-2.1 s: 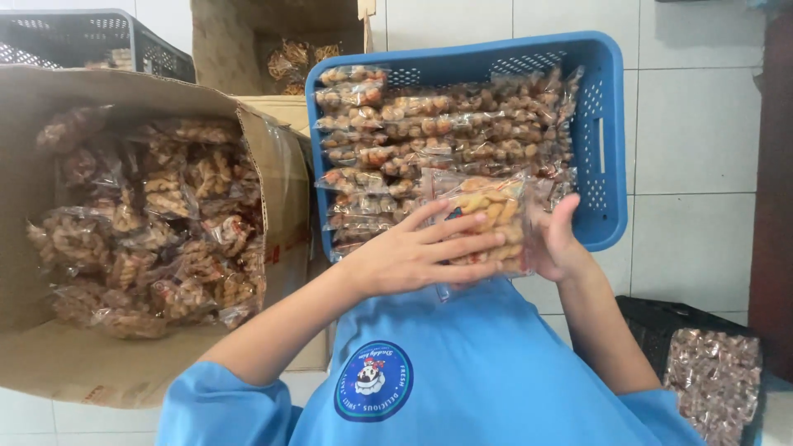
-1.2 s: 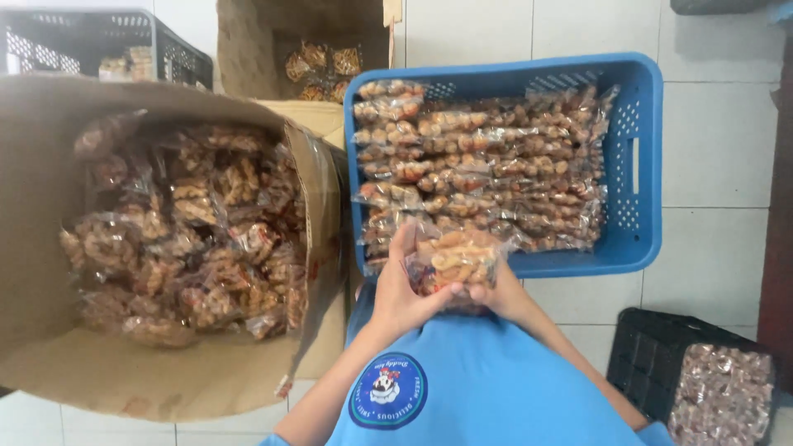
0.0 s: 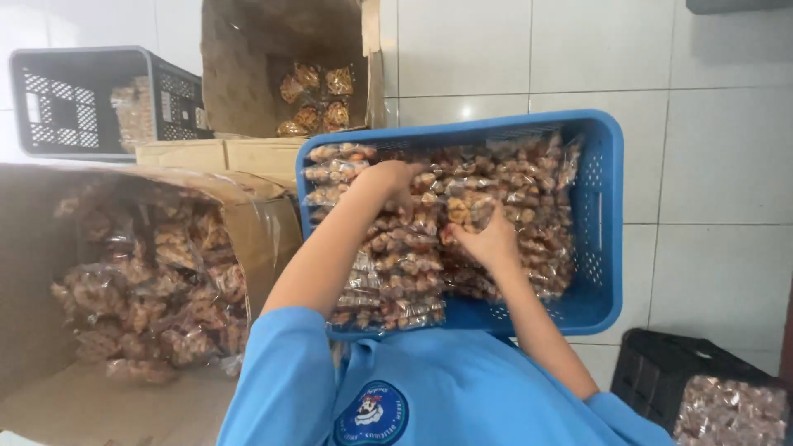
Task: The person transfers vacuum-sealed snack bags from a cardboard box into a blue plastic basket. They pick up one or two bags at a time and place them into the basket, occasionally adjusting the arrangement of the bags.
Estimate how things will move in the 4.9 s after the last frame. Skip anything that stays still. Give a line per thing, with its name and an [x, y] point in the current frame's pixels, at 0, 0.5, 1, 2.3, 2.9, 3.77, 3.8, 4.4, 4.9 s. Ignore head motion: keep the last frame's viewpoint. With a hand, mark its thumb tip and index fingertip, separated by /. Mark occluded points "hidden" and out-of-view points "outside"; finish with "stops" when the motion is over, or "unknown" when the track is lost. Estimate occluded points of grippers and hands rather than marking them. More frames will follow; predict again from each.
clear bag of twisted snacks: [473, 211] [464, 207] [467, 204] [444, 157] [384, 152] [390, 145] stops
left hand: [407, 220]/[421, 171] [408, 227]/[416, 170] [406, 220]/[427, 166] [422, 202]/[426, 189] [418, 206]/[426, 188] [439, 256]/[416, 217] [428, 250]/[405, 212] [334, 211]/[299, 197] [331, 297]/[281, 263]
right hand: [445, 225]/[487, 199] [443, 229]/[477, 200] [447, 224]/[485, 190] [458, 183]/[444, 139] [396, 171]/[375, 130] [459, 194]/[462, 160] [446, 205]/[457, 170] [419, 210]/[430, 191] [414, 254]/[443, 221]

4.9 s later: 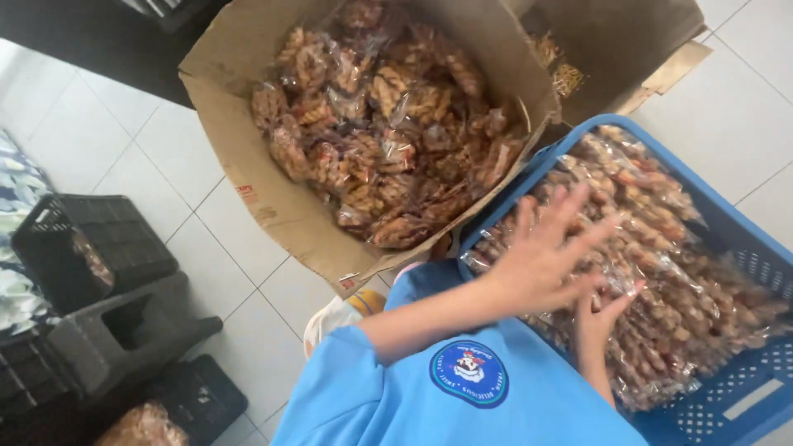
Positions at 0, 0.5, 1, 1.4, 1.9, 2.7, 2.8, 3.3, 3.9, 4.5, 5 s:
clear bag of twisted snacks: [316, 120] [304, 103] [394, 69] [559, 151] [595, 184] outside outside [653, 396] [672, 381] [727, 407] [606, 336]
clear bag of twisted snacks: hidden hidden hidden [370, 143] [386, 107] [629, 335] [640, 365] [637, 388] [554, 308] [678, 393] [586, 337]
left hand: [595, 272]/[609, 215] [319, 154]/[334, 142] [412, 104]/[453, 72] [369, 158]/[377, 123] [396, 130]/[385, 122] [654, 363]/[633, 319] [659, 382]/[653, 343] [619, 395]/[621, 346] [552, 325]/[546, 308] [659, 405]/[712, 309] [542, 308]/[549, 274]
right hand: [590, 285]/[645, 285] [612, 259]/[653, 246] [449, 150]/[469, 121] [596, 206]/[583, 184] [631, 238]/[596, 196] [679, 416]/[688, 411] [665, 412]/[689, 390] [639, 376]/[655, 359] [677, 390]/[677, 379] [612, 407]/[696, 369] [584, 358]/[601, 326]

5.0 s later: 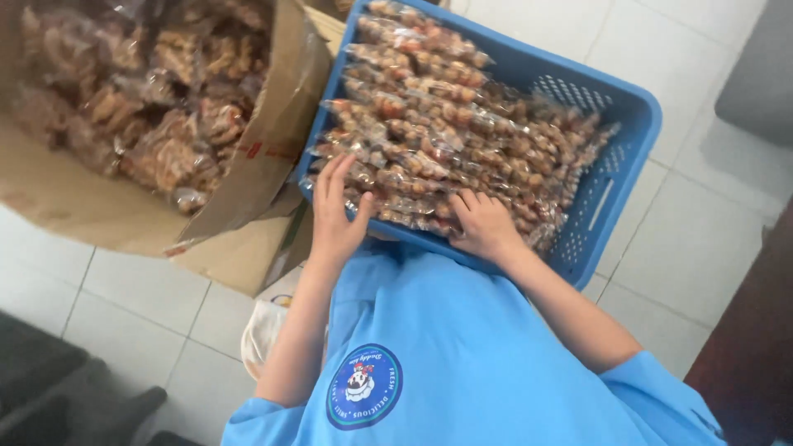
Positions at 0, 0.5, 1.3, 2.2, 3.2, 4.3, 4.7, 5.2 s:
clear bag of twisted snacks: hidden [87, 159] [141, 67] [275, 108] [451, 166] [337, 164] [420, 199] [509, 183]
clear bag of twisted snacks: hidden hidden hidden [249, 178] [376, 180] [339, 143] [423, 191] [510, 170]
left hand: [370, 195]/[355, 157] [202, 176]/[171, 143] [146, 103]/[159, 94] [250, 195]/[257, 181] [371, 211]/[372, 177] [312, 142]/[336, 126] [411, 190]/[408, 147] [492, 198]/[491, 151]
right hand: [458, 239]/[456, 201] [428, 232]/[441, 198] [205, 107]/[235, 73] [298, 118]/[303, 113] [446, 131]/[441, 136] [358, 183]/[364, 149] [425, 212]/[457, 183] [462, 221]/[535, 168]

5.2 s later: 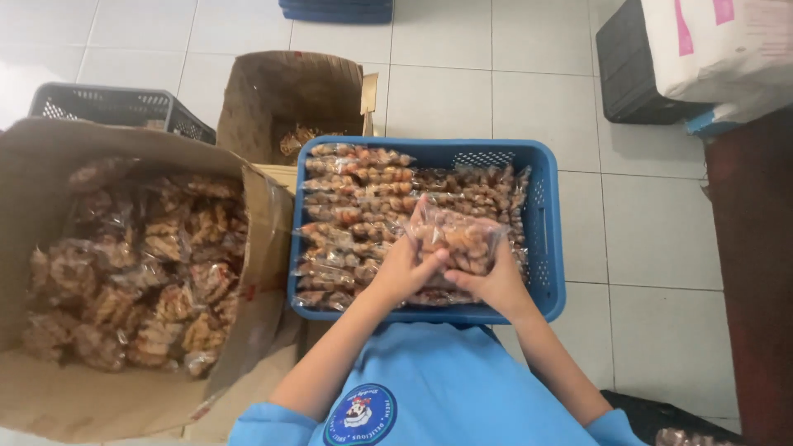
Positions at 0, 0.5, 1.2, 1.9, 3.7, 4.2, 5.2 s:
clear bag of twisted snacks: [457, 240] [458, 223] [440, 226] [437, 207] hidden hidden hidden
clear bag of twisted snacks: [455, 230] [459, 208] [437, 214] [439, 192] hidden hidden hidden
clear bag of twisted snacks: hidden hidden hidden hidden [150, 254] [209, 249] [329, 263]
clear bag of twisted snacks: hidden hidden hidden hidden hidden [109, 275] [191, 282]
left hand: [449, 256]/[435, 222] [458, 237]/[423, 226] [444, 253]/[427, 239] [382, 197]/[376, 175] [151, 275]/[162, 263] [109, 274]/[122, 275] [187, 290]/[184, 283]
right hand: [436, 283]/[474, 222] [452, 242]/[484, 199] [448, 216]/[457, 212] [436, 239]/[461, 182] [272, 266]/[267, 253] [212, 247]/[222, 243] [350, 276]/[330, 266]

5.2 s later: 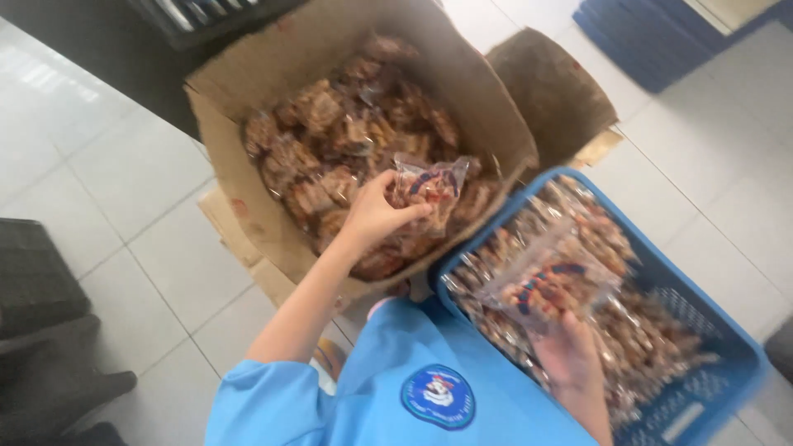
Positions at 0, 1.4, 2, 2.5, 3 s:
clear bag of twisted snacks: [551, 285] [601, 303] [582, 291] hidden hidden
clear bag of twisted snacks: [428, 195] [370, 197] hidden hidden hidden
clear bag of twisted snacks: hidden hidden [334, 167] [345, 166] [481, 179]
left hand: [427, 201]/[416, 188] [382, 188]/[382, 186] [352, 180]/[329, 150] [351, 175]/[341, 167] [477, 204]/[466, 174]
right hand: [568, 315]/[545, 286] [612, 327]/[602, 296] [589, 312]/[599, 283] unknown

